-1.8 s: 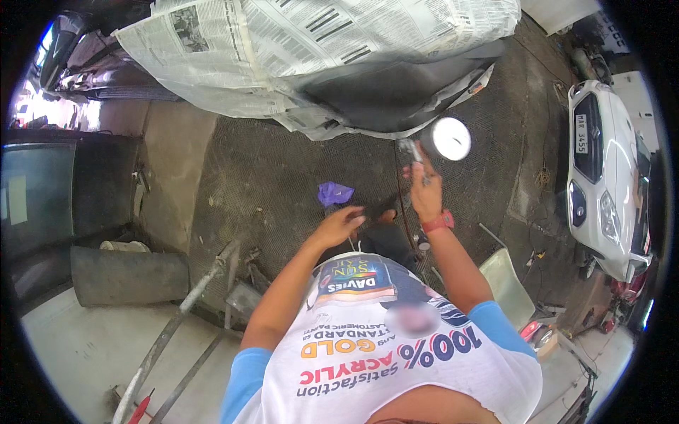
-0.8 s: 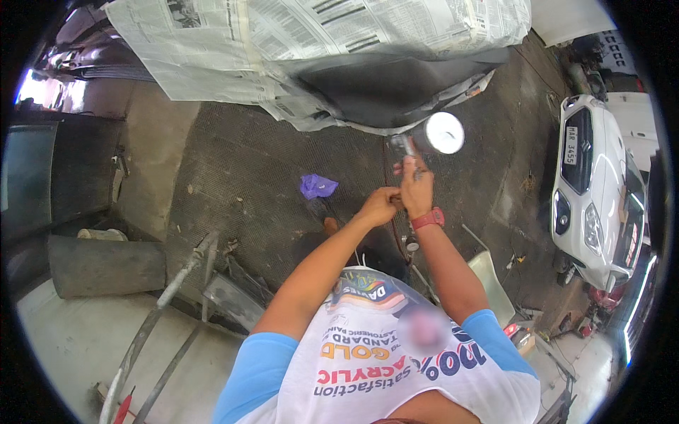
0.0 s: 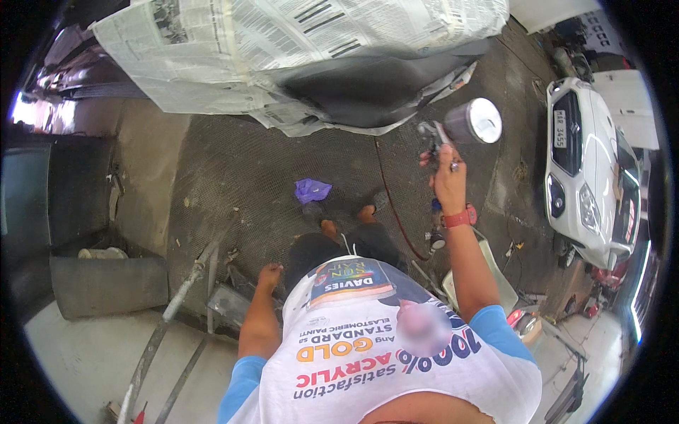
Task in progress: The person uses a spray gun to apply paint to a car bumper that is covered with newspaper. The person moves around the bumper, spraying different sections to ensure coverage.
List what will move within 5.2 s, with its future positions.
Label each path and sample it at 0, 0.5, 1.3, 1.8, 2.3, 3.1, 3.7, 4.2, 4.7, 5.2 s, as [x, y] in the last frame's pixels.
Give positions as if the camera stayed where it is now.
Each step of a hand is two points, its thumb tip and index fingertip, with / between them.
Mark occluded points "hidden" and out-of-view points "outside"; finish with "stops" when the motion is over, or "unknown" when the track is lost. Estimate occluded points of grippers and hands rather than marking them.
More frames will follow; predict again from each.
silver spray gun with paint cup: [447, 138] [388, 118] [434, 103] [491, 108] [501, 96] [509, 74] [525, 76] [481, 117] [501, 101] [453, 133]
red air hose: [395, 212] [387, 216] [401, 220] [413, 222] [460, 203] [495, 184] [490, 175] [509, 193] [478, 175] [461, 201]
left hand: [281, 266]/[278, 266] [286, 221]/[282, 216] [281, 240]/[278, 237] [287, 242]/[283, 239] [311, 237]/[306, 236] [351, 252]/[342, 249] [350, 250]/[339, 249] [357, 242]/[346, 238] [356, 257]/[345, 256] [361, 243]/[349, 240]
right hand: [442, 143]/[436, 131] [382, 124]/[376, 110] [437, 102]/[415, 104] [499, 103]/[472, 105] [508, 96]/[486, 101] [516, 70]/[496, 77] [528, 73]/[513, 77] [485, 128]/[473, 112] [498, 104]/[495, 93] [456, 146]/[445, 131]

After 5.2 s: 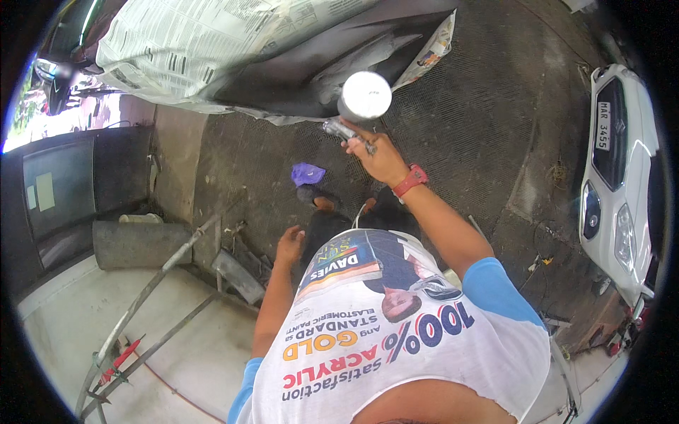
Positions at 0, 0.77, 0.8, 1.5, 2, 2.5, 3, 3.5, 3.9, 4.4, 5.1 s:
silver spray gun with paint cup: [351, 125] [358, 126] [357, 128] [341, 144] [345, 160] [308, 158] [333, 157] [291, 149] [338, 156] [284, 143] [288, 141]
red air hose: [389, 206] [357, 242] [353, 244] [278, 212] [307, 192] [302, 138] [297, 189] [282, 197] [292, 190] [274, 197] [273, 189]
left hand: [302, 233]/[297, 228] [269, 243]/[268, 236] [266, 242]/[265, 235] [256, 251]/[257, 244] [285, 278]/[282, 267] [304, 286]/[297, 268] [305, 285]/[297, 267] [305, 283]/[297, 265] [304, 281]/[297, 264] [284, 266]/[282, 262] [279, 256]/[280, 255]
right hand: [350, 141]/[345, 123] [357, 122]/[350, 131] [357, 123]/[350, 132] [351, 144]/[335, 138] [335, 162]/[346, 154] [299, 162]/[310, 151] [325, 161]/[329, 156] [287, 155]/[294, 144] [331, 160]/[332, 158] [280, 150]/[285, 144] [280, 149]/[288, 140]

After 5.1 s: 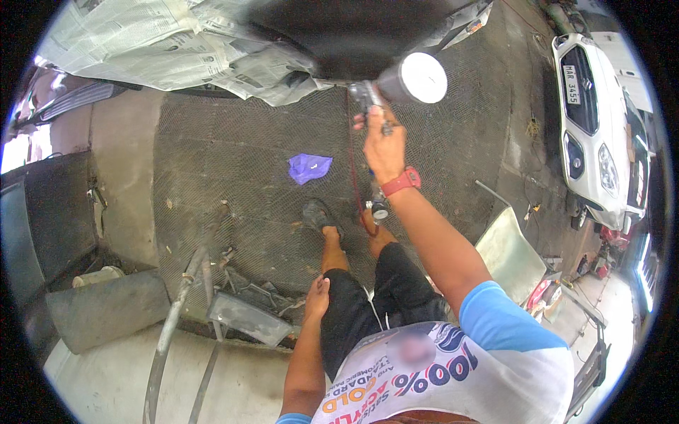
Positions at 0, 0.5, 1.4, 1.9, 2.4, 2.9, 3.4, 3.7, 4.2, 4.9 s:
silver spray gun with paint cup: [379, 95] [435, 97] [448, 91] [377, 66] [395, 38] [514, 51] [493, 95] [408, 118] [387, 123] [447, 106]
red air hose: [354, 175] [359, 175] [361, 183] [353, 195] [347, 211] [391, 225] [361, 214] [382, 204] [409, 190] [436, 177]
left hand: [327, 278]/[321, 276] [319, 284]/[312, 282] [306, 280]/[301, 278] [297, 276]/[291, 273] [295, 282]/[289, 278] [291, 269]/[284, 266] [288, 281]/[281, 277] [281, 288]/[273, 284] [311, 283]/[298, 277] [334, 278]/[318, 272]
right hand: [373, 107]/[369, 97] [426, 108]/[423, 94] [447, 104]/[426, 96] [368, 84]/[365, 63] [394, 52]/[376, 44] [535, 59]/[483, 52] [495, 98]/[464, 92] [401, 126]/[402, 108] [378, 137]/[380, 121] [453, 110]/[438, 106]

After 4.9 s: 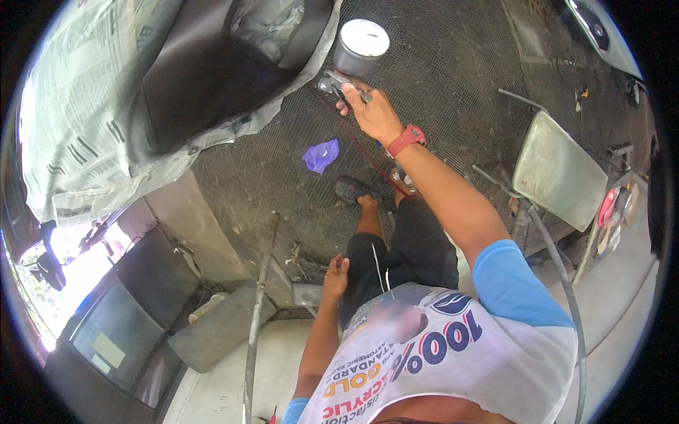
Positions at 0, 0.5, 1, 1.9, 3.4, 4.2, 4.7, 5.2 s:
silver spray gun with paint cup: [343, 79] [383, 18] [387, 2] outside outside hidden outside outside
red air hose: [367, 159] [396, 103] [407, 73] [420, 11] outside outside outside outside
left hand: [346, 259]/[339, 255] [368, 242]/[359, 237] [366, 219]/[354, 217] [360, 158]/[349, 159] [443, 143]/[429, 152] [441, 142]/[427, 151] [443, 143]/[429, 152] [435, 158]/[425, 165]
right hand: [344, 84]/[340, 82] [378, 24]/[376, 18] [386, 10]/[381, 2] outside outside unknown

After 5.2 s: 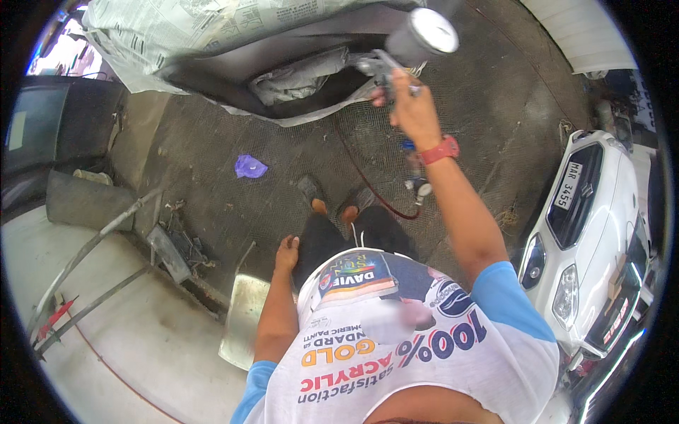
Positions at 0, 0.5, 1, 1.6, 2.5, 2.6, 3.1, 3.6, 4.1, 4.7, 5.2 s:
silver spray gun with paint cup: [390, 66] [411, 52] [242, 82] [448, 32] [494, 44] [481, 42] [501, 1] [505, 5] [499, 14] [505, 20] [478, 63]
red air hose: [368, 184] [360, 184] [289, 234] [362, 177] [476, 154] [487, 152] [494, 111] [514, 92] [512, 78] [522, 91] [521, 88]
left hand: [296, 238]/[289, 236] [282, 220]/[276, 217] [273, 224]/[268, 222] [272, 224]/[267, 223] [343, 224]/[333, 224] [347, 221]/[337, 222] [363, 163]/[352, 166] [376, 149]/[363, 152] [435, 173]/[422, 179] [458, 184]/[444, 190] [463, 191]/[447, 198]
right hand: [393, 70]/[378, 75] [410, 52]/[396, 62] [238, 80]/[243, 84] [454, 26]/[436, 39] [497, 42]/[479, 47] [492, 42]/[472, 47] outside/[492, 5] [508, 5]/[498, 12] [506, 18]/[495, 26] [508, 28]/[498, 22] [485, 73]/[472, 65]

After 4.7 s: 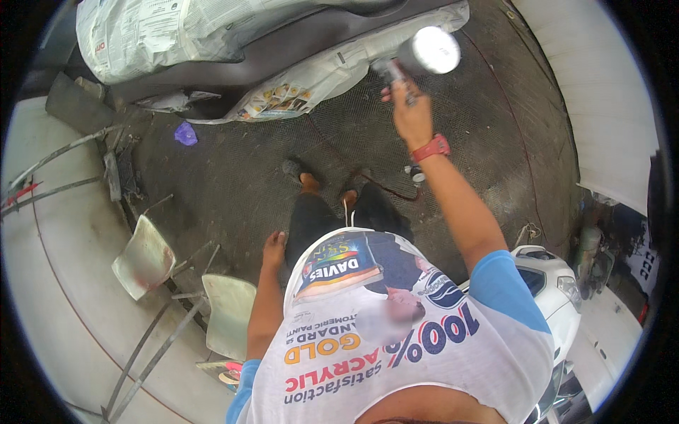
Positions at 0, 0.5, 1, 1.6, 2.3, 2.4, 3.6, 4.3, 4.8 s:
silver spray gun with paint cup: [402, 70] [304, 124] [426, 71] [434, 49] [472, 2] outside outside outside outside
red air hose: [366, 176] [378, 172] [389, 168] [448, 196] [468, 113] [469, 109] [513, 86] [505, 78] [524, 96]
left hand: [283, 232]/[277, 230] [284, 242]/[275, 239] [284, 236]/[277, 233] [293, 219]/[284, 217] [322, 159]/[314, 161] [325, 152]/[316, 153] [411, 195]/[400, 186] [406, 204]/[400, 195] [407, 203]/[402, 192]
right hand: [393, 83]/[390, 72] [297, 139]/[299, 124] [419, 82]/[421, 63] [441, 49]/[424, 53] outside/[462, 5] outside/[464, 2] outside/[482, 7] outside/[464, 0] outside/[500, 2]

